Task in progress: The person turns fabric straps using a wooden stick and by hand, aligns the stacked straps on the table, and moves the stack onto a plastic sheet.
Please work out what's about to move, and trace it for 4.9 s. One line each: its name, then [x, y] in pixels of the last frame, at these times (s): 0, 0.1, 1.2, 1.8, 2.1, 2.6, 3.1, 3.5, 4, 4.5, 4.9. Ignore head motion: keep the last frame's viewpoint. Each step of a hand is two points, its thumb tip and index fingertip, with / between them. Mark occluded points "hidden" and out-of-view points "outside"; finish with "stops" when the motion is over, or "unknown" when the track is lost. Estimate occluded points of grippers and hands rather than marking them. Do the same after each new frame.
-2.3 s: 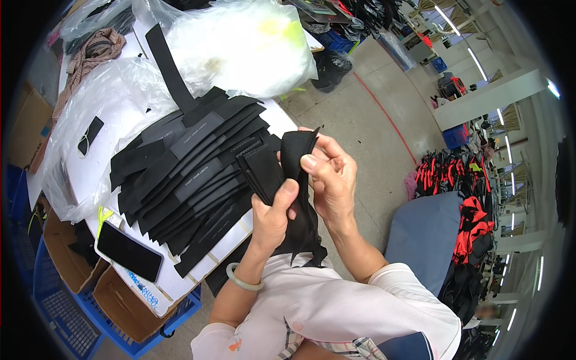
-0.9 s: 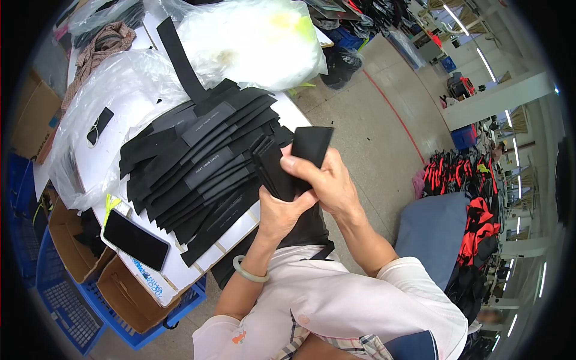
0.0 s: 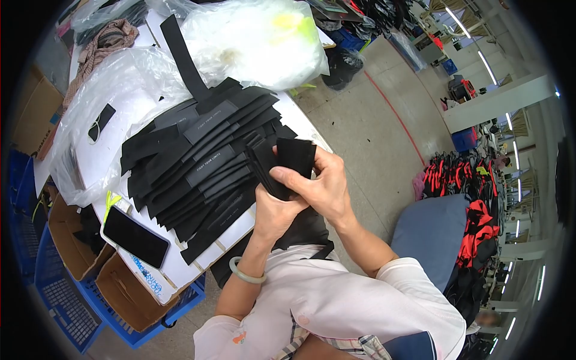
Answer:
bundle of plain black fabric straps: [288, 180] [288, 181] [292, 188] [289, 190] [285, 190] [286, 195] [286, 194] [289, 195] [285, 193] [283, 195] [280, 193]
left hand: [313, 190]/[302, 170] [316, 190]/[303, 168] [320, 193]/[306, 171] [315, 188]/[303, 169] [312, 184]/[298, 166] [313, 189]/[305, 177] [315, 192]/[307, 180] [313, 191]/[299, 176] [306, 187]/[288, 165] [307, 186]/[293, 170] [304, 182]/[293, 167]
right hand: [272, 177]/[279, 152] [275, 174]/[280, 147] [291, 152]/[294, 146] [272, 172]/[275, 140] [281, 167]/[286, 140] [269, 182]/[280, 157] [284, 178]/[277, 152] [285, 167]/[285, 159] [281, 161]/[282, 157] [261, 180]/[260, 151] [262, 181]/[259, 147]

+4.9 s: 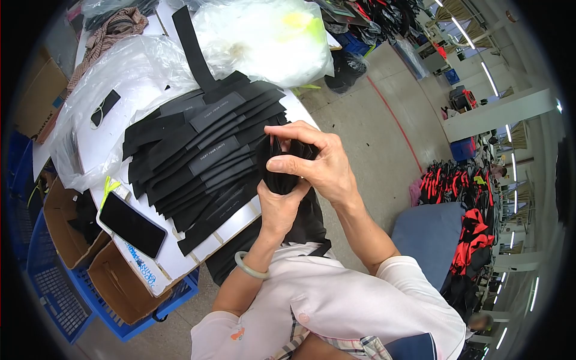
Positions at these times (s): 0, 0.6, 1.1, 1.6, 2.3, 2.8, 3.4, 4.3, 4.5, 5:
bundle of plain black fabric straps: [284, 184] [286, 184] [286, 183] [276, 182] [271, 183] [231, 197] [191, 187] [239, 194] [234, 192] [238, 185]
single plain black fabric strap: [192, 49] [192, 49] [192, 49] [192, 49] [192, 49] [192, 49] outside hidden hidden hidden
left hand: [308, 175]/[298, 160] [315, 186]/[306, 167] [302, 180]/[293, 163] [301, 178]/[293, 165] [295, 184]/[290, 174] [214, 155]/[217, 162] [182, 155]/[184, 157] [269, 191]/[257, 160] [255, 188]/[248, 156] [248, 161]/[245, 144]
right hand: [269, 169]/[268, 136] [279, 163]/[281, 134] [297, 149]/[289, 142] [274, 150]/[269, 146] [267, 138]/[271, 109] [226, 88]/[228, 89] outside [237, 164]/[240, 119] [237, 151]/[247, 112] [250, 155]/[269, 92]

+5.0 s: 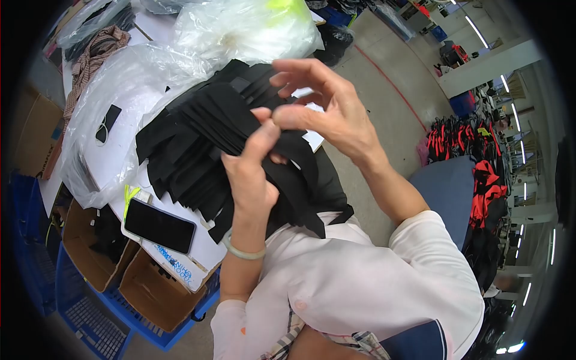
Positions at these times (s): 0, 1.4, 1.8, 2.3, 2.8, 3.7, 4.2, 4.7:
bundle of plain black fabric straps: [265, 153] [267, 194] [275, 187] [266, 172] [273, 169] [279, 168] [276, 174] [274, 190]
single black fabric strap: hidden hidden hidden hidden hidden hidden [298, 131] [264, 164]
left hand: [272, 128]/[264, 115] [245, 226]/[228, 216] [264, 213]/[252, 196] [239, 208]/[228, 197] [246, 211]/[223, 198] [258, 199]/[255, 177] [277, 182]/[274, 166] [282, 196]/[283, 178]
right hand: [275, 120]/[278, 66] [304, 176]/[292, 162] [293, 176]/[279, 161] [295, 147]/[292, 133] [300, 153]/[307, 116] [310, 149]/[314, 128] [328, 123]/[333, 108] [316, 136]/[309, 123]

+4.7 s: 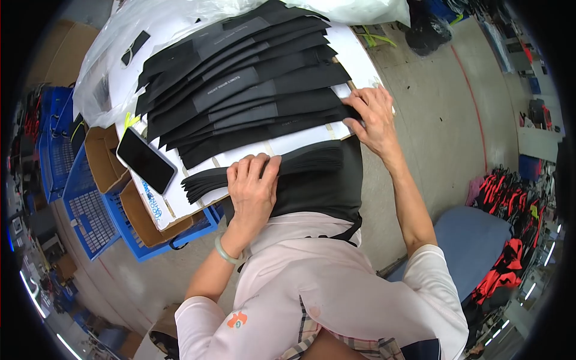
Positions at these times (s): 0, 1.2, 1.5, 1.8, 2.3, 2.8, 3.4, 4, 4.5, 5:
bundle of plain black fabric straps: [263, 168] [220, 125] [221, 130] [219, 131] [261, 106] [235, 122] [252, 148] [245, 135] [276, 141] [285, 139]
fanned stack of black straps with printed labels: [239, 83] [216, 52] [164, 62] [197, 64] [198, 72] [209, 72] [231, 64] [222, 63] [236, 67] [236, 67]
left hand: [273, 177]/[278, 159] [241, 117]/[239, 104] [241, 126]/[241, 112] [243, 127]/[241, 107] [249, 120]/[247, 108] [247, 112]/[243, 105] [273, 150]/[268, 133] [262, 137]/[255, 121] [288, 146]/[287, 125] [281, 147]/[307, 124]
right hand: [351, 122]/[346, 102] [259, 85]/[237, 79] [206, 55]/[198, 40] [166, 41]/[177, 35] [164, 46]/[178, 38] [150, 14]/[161, 7] [253, 113]/[227, 109] [309, 76]/[299, 53] [345, 135]/[347, 121] [346, 133]/[343, 128]

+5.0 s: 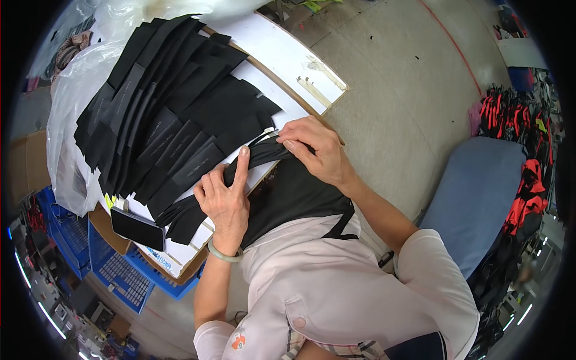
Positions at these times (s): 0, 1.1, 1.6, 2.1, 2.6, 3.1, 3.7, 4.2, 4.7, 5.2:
bundle of plain black fabric straps: [229, 175] [230, 175] [219, 182] [217, 185] [222, 185] [226, 181] [223, 184] [226, 182] [228, 181] [230, 178]
left hand: [234, 178]/[245, 150] [235, 178]/[249, 153] [234, 178]/[250, 154] [235, 175]/[247, 153] [237, 176]/[250, 155] [237, 177]/[254, 157] [236, 177]/[254, 158] [237, 179]/[252, 163] [238, 179]/[259, 158] [239, 179]/[261, 160]
right hand: [289, 141]/[285, 137] [282, 143]/[278, 137] [276, 148]/[269, 142] [274, 151]/[269, 144] [282, 154]/[278, 137] [280, 144]/[285, 137] [275, 141]/[278, 137] [275, 124]/[275, 120] [282, 149]/[283, 143] [277, 142]/[281, 141]

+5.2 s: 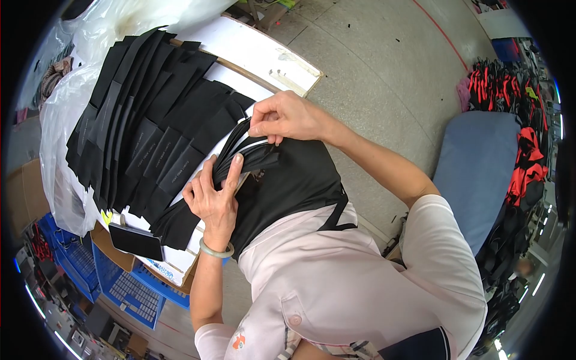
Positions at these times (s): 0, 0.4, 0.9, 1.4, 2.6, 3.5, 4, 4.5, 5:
bundle of plain black fabric straps: [213, 178] [215, 180] [212, 180] [211, 183] [204, 192] [209, 188] stops
left hand: [223, 178]/[240, 157] [223, 178]/[242, 159] [224, 177]/[239, 156] [220, 180]/[243, 160] [223, 183]/[235, 171] [219, 181]/[225, 162] [219, 180]/[238, 158] [220, 182]/[241, 164] [221, 182]/[244, 166]
right hand: [253, 136]/[259, 135] [254, 139]/[260, 137] [256, 143]/[258, 127] [259, 146]/[256, 128] [260, 149]/[249, 146] [279, 157]/[277, 149] [273, 142]/[274, 138] [267, 135]/[270, 129] [271, 145]/[277, 143]

